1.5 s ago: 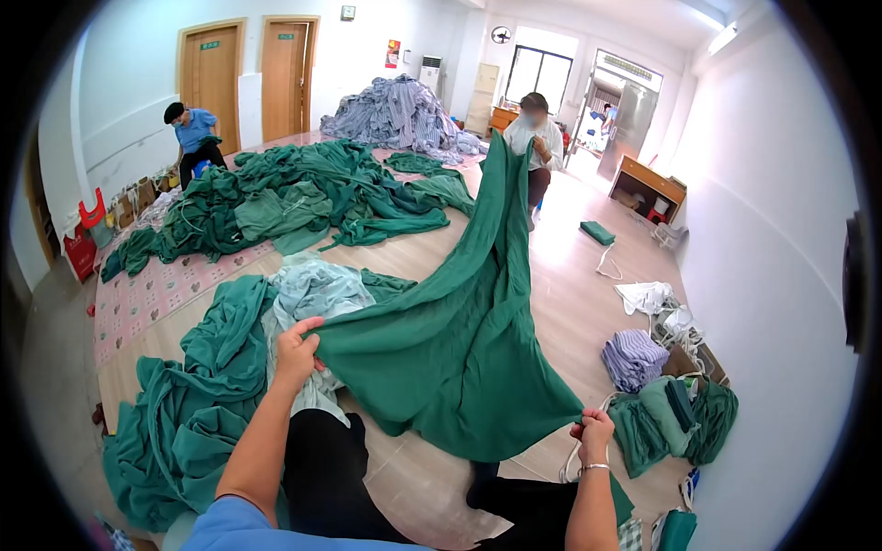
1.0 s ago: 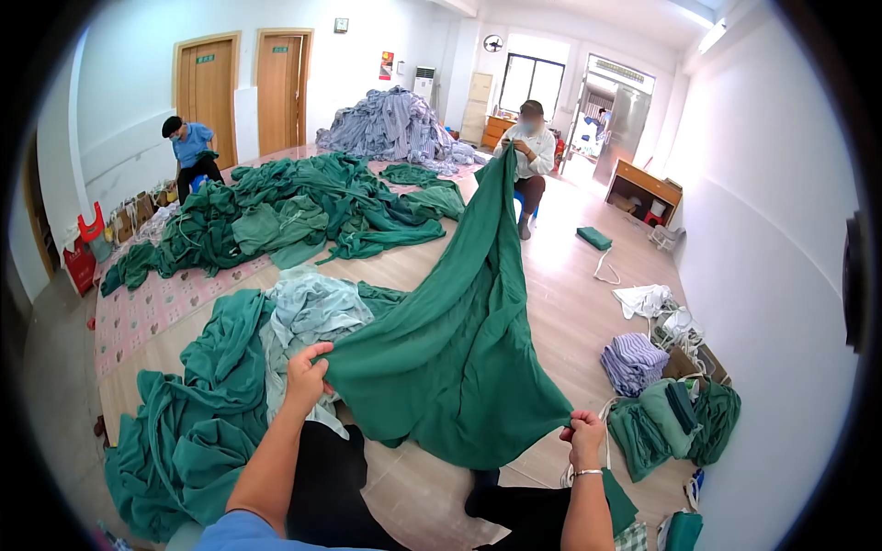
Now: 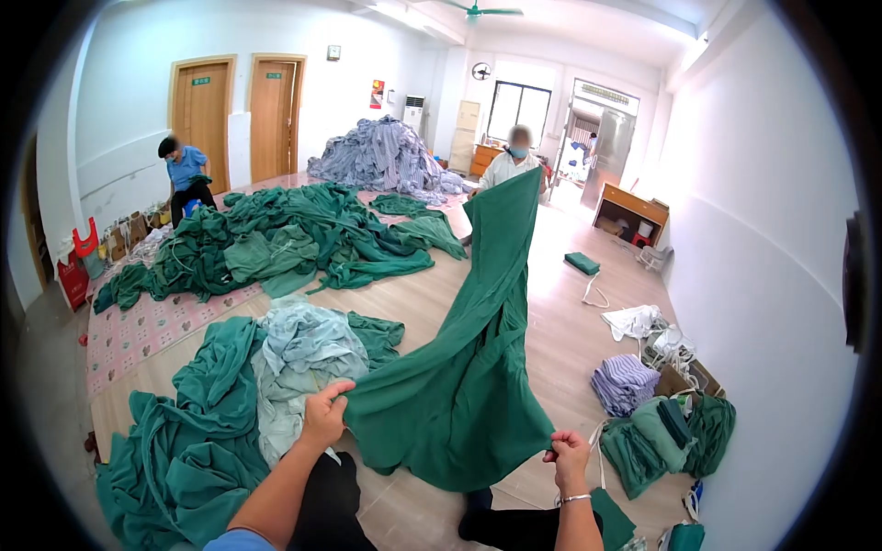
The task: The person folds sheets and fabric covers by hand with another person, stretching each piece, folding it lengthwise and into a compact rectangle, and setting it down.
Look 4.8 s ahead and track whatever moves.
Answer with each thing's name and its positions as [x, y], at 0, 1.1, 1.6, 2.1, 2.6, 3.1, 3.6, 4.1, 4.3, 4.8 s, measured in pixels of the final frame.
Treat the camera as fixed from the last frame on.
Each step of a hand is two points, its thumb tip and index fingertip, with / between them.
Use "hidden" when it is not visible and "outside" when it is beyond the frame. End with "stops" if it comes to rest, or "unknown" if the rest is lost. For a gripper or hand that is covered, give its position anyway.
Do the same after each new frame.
dark green sheet: [469, 372] [509, 291] [456, 299] [458, 360] [502, 392] [477, 388] [423, 394] [440, 420] [421, 428] [420, 426]
left hand: [343, 396]/[352, 383] [480, 446]/[501, 420] [458, 443]/[472, 410] [345, 428]/[347, 428] [403, 525]/[404, 486] [450, 435]/[447, 432] [387, 387]/[376, 383] [427, 356]/[419, 361] [401, 348]/[391, 347] [410, 378]/[397, 383]
right hand: [555, 438]/[554, 434] [499, 442]/[493, 418] [481, 427]/[467, 421] [625, 314]/[594, 315] [664, 227]/[635, 219] [630, 333]/[593, 317] [414, 532]/[410, 521] [374, 498]/[376, 490] [408, 514]/[410, 504] [359, 491]/[364, 485]

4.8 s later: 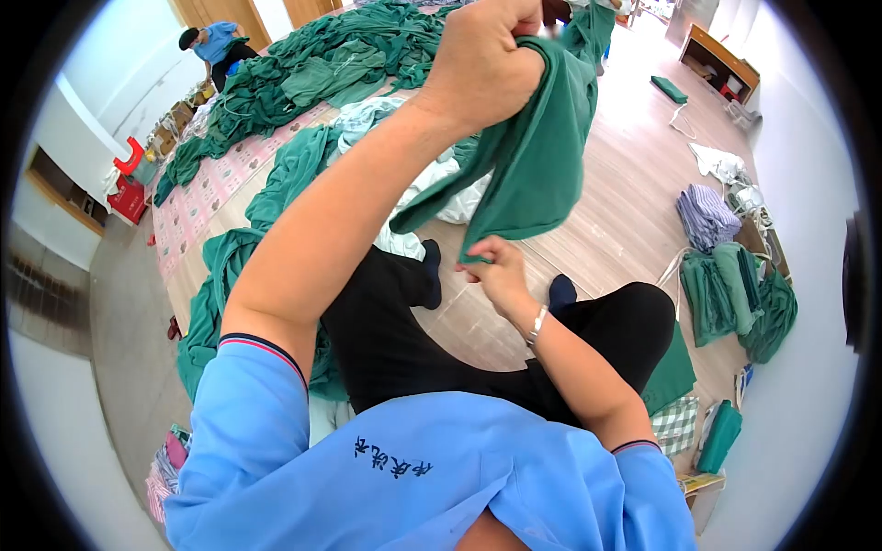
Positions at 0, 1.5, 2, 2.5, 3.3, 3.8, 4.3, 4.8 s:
dark green sheet: [540, 145] [552, 105] [526, 94] [583, 131] [601, 168] [603, 171] [623, 134] [552, 124]
left hand: [543, 43]/[531, 41] [465, 230]/[475, 227] [483, 231]/[483, 211] [502, 259]/[501, 254] [524, 252]/[533, 258] [537, 281]/[537, 279] [564, 230]/[554, 240] [539, 202]/[561, 184]
right hand: [456, 258]/[462, 249] [397, 231]/[395, 221] [513, 187]/[508, 223] [548, 251]/[549, 251] [670, 264]/[643, 235] [643, 276]/[623, 255] [582, 291]/[572, 285] [587, 230]/[580, 243]

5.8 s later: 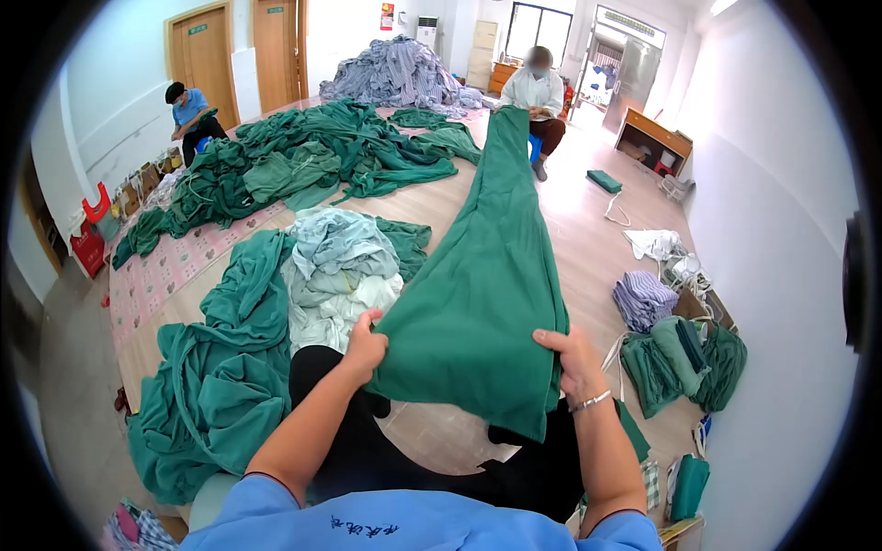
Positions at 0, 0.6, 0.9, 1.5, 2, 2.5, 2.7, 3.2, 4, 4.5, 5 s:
dark green sheet: [482, 289] [459, 300] [483, 298] [496, 311] [519, 301] [510, 316] [512, 342] [513, 312] [506, 324] [505, 328] [510, 302]
left hand: [388, 345]/[387, 325] [369, 333]/[367, 320] [368, 318]/[368, 309] [374, 365]/[376, 359] [457, 359]/[460, 366] [469, 400]/[468, 409] [461, 409]/[458, 416] [462, 323]/[463, 328] [463, 368]/[453, 365] [462, 371]/[451, 367] [483, 317]/[465, 318]
right hand: [537, 337]/[530, 322] [526, 379]/[517, 368] [543, 393]/[535, 373] [551, 414]/[541, 397] [593, 375]/[587, 371] [576, 430]/[574, 425] [562, 431]/[558, 433] [567, 349]/[566, 352] [536, 392]/[551, 388] unknown

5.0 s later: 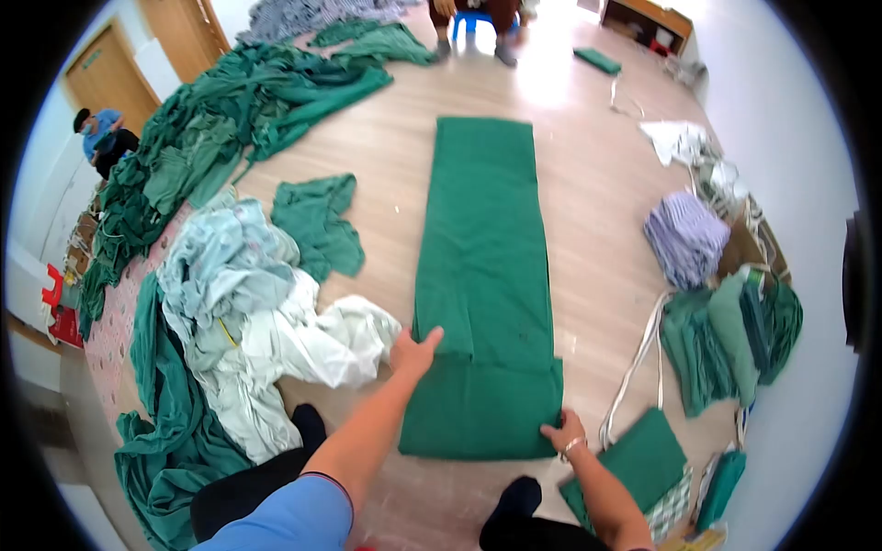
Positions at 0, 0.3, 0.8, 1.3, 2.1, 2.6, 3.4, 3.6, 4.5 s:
dark green sheet: [485, 296] [483, 289] [491, 312] [493, 322] [492, 307] [488, 317] [493, 298] [492, 295] [485, 202]
left hand: [440, 342]/[414, 341] [433, 343]/[424, 335] [468, 74]/[479, 87] [446, 341]/[428, 321] [444, 320]/[442, 307] [434, 396]/[427, 393] [423, 409]/[421, 409] [413, 405]/[405, 403] [434, 276]/[413, 269]
right hand: [542, 435]/[560, 417] [547, 428]/[561, 417] [557, 416]/[562, 413] [555, 416]/[564, 407] [530, 345]/[526, 319] [548, 401]/[563, 387] [558, 417]/[560, 423] [546, 412]/[552, 417] [548, 307]/[562, 305]

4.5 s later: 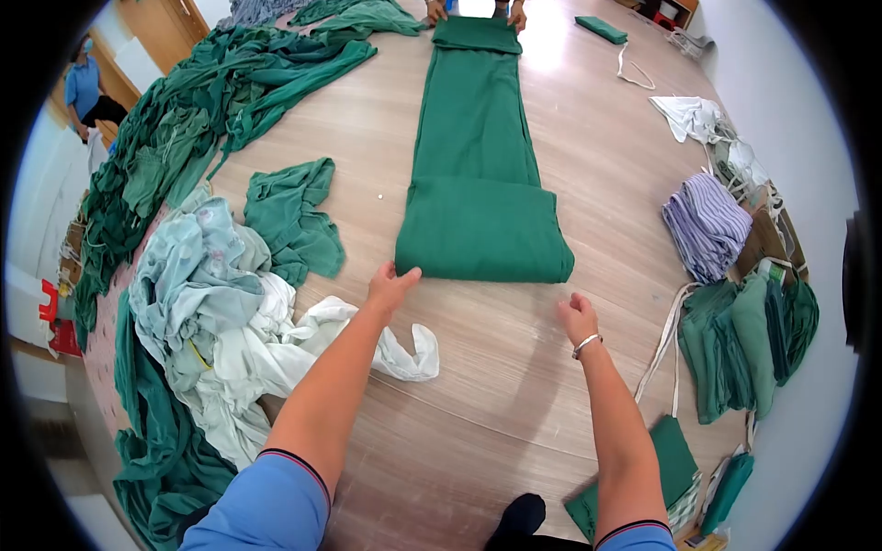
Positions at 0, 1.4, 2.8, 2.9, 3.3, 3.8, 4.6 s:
dark green sheet: [478, 172] [482, 254] [521, 315] [506, 317] [476, 458] outside hidden
left hand: [419, 266]/[395, 256] [406, 327]/[400, 326] [475, 324]/[453, 311] [461, 338]/[460, 335] [439, 464]/[437, 446] unknown
right hand: [557, 296]/[573, 291] [561, 343]/[565, 332] [568, 350]/[583, 334] [562, 349]/[574, 345] [549, 499]/[540, 485] outside outside

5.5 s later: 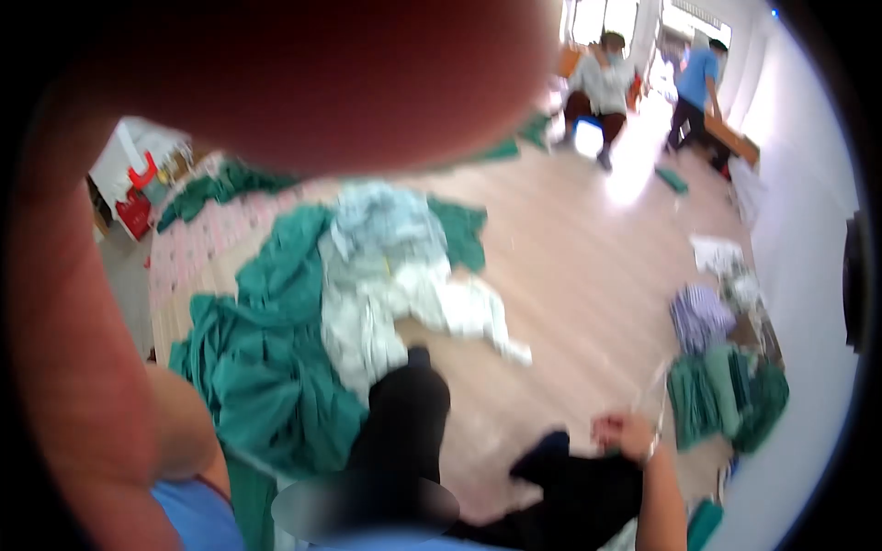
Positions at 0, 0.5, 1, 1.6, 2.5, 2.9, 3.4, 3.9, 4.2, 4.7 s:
pale blue floral cover: [386, 223] [386, 223] [388, 254] [546, 422] [534, 273] [533, 366] [351, 338] [448, 292] [463, 298] [471, 401]
left hand: [281, 229]/[356, 62] [401, 148]/[381, 112] [407, 279]/[400, 272] outside outside [516, 401]/[542, 308] [99, 174]/[104, 167] [236, 84]/[232, 84] [244, 84]/[242, 86] [307, 217]/[315, 204]
right hand: [598, 463]/[595, 456] [589, 447]/[586, 445] [571, 429]/[567, 422] [592, 377]/[585, 382] unknown

